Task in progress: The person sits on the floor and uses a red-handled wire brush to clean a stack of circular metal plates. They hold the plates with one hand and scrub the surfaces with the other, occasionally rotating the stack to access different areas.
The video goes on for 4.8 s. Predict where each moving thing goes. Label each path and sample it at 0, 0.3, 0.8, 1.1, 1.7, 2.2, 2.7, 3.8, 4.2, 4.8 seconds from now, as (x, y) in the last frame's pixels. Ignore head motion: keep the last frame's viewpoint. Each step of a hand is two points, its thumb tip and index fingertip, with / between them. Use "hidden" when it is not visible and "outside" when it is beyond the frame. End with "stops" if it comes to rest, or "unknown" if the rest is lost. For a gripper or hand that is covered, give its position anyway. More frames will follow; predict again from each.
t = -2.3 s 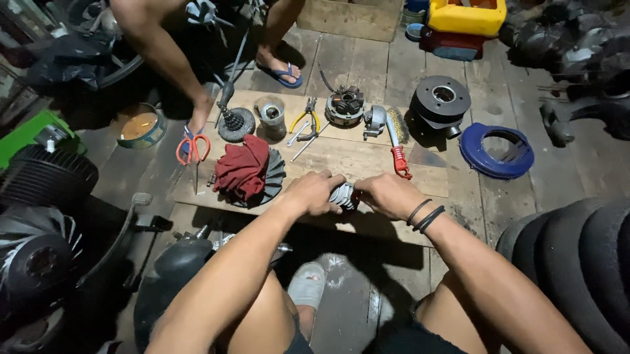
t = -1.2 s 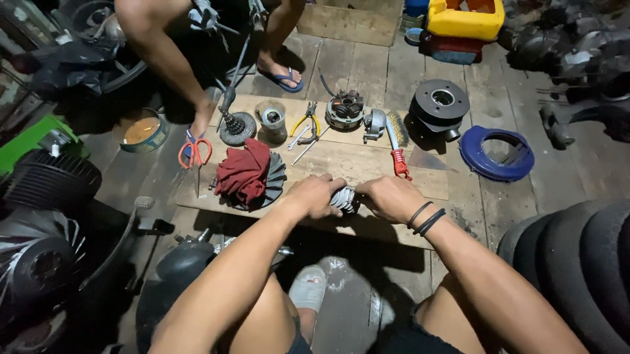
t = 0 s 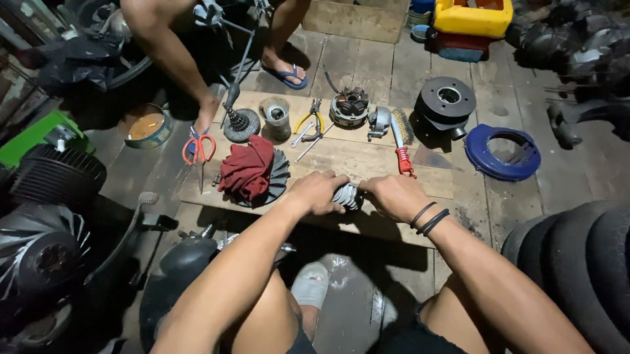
left hand: (344, 210)/(346, 181) (344, 211)/(347, 181) (344, 211)/(347, 181) (353, 211)/(356, 176) (330, 213)/(337, 176) (332, 209)/(339, 180) stops
right hand: (370, 195)/(368, 195) (370, 195)/(369, 196) (368, 198)/(369, 199) (386, 194)/(380, 183) (367, 195)/(368, 190) (368, 198)/(369, 196) (363, 201)/(366, 199) (367, 195)/(368, 199) (369, 199)/(369, 199) (371, 199)/(371, 199)

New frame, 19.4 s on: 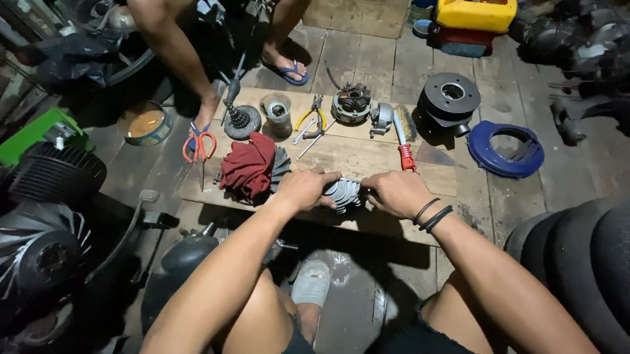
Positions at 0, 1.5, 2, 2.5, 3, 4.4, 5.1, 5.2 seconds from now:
finned silver metal cylinder head: (344, 194) (351, 185) (354, 183) (353, 184) stops
left hand: (336, 206)/(340, 177) (353, 192)/(341, 171) (355, 200)/(347, 158) (350, 195)/(348, 160) (349, 196)/(347, 160) (351, 194)/(344, 157) stops
right hand: (370, 199)/(371, 193) (382, 186)/(382, 183) (387, 183)/(384, 178) (384, 183)/(377, 181) (387, 177)/(379, 175) (382, 178)/(376, 178) (376, 188)/(371, 187) (382, 183)/(378, 181)

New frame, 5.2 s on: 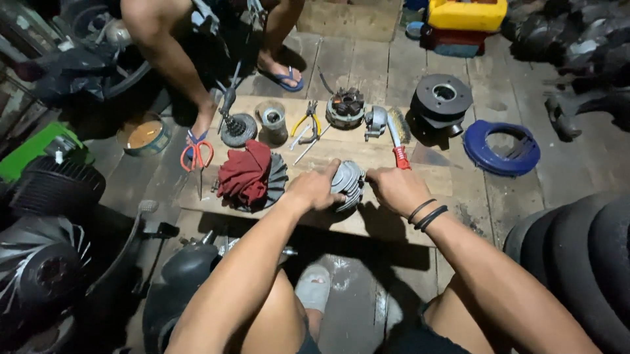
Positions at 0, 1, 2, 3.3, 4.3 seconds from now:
left hand: (346, 197)/(337, 161) (348, 201)/(339, 163) (357, 195)/(351, 158) (360, 195)/(353, 162) (360, 190)/(352, 158)
right hand: (377, 186)/(373, 185) (384, 183)/(383, 177) (383, 180)/(378, 176) (382, 188)/(379, 184) (381, 189)/(378, 185)

